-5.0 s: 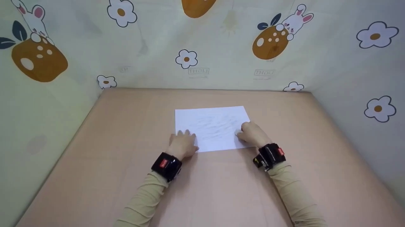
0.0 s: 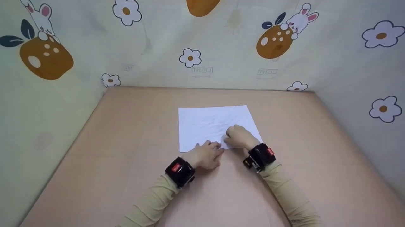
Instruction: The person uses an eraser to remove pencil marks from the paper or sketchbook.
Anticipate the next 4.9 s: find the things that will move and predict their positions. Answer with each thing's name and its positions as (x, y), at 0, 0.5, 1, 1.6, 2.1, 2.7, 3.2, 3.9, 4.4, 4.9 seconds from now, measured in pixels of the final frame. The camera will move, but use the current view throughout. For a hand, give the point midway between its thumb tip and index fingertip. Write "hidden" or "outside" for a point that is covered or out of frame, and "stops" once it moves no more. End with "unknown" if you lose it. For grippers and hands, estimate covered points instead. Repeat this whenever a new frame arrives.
small white eraser: hidden (229, 136) (238, 134) (233, 135) (228, 137) (225, 138) (216, 140) (226, 135) (219, 138) (214, 140)

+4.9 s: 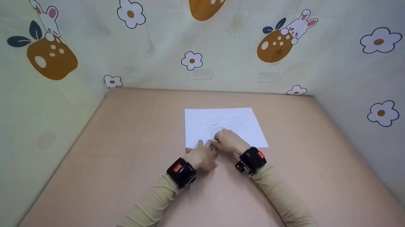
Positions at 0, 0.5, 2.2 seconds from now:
small white eraser: (214, 141) (245, 129) (244, 132)
left hand: (217, 159) (216, 158) (199, 142)
right hand: (216, 145) (246, 133) (243, 136)

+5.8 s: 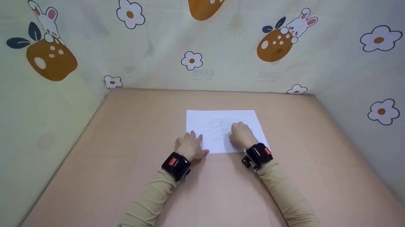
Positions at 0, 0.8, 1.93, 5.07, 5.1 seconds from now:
small white eraser: (231, 134) (230, 136) (228, 133) (212, 137) (215, 136)
right hand: (230, 138) (231, 139) (228, 138) (217, 139) (217, 139)

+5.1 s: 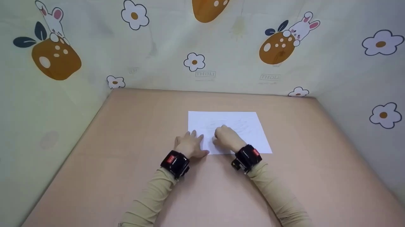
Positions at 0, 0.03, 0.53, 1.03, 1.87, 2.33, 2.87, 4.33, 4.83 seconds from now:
right hand: (219, 140) (219, 140) (218, 142) (222, 139) (221, 142) (211, 141) stops

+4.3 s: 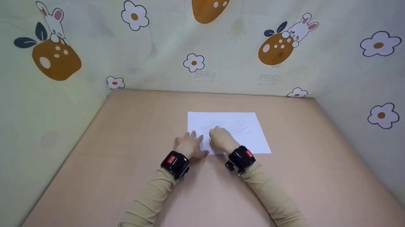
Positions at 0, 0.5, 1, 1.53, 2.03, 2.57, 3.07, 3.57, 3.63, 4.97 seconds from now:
small white eraser: hidden hidden hidden hidden hidden hidden (243, 131) (248, 130) stops

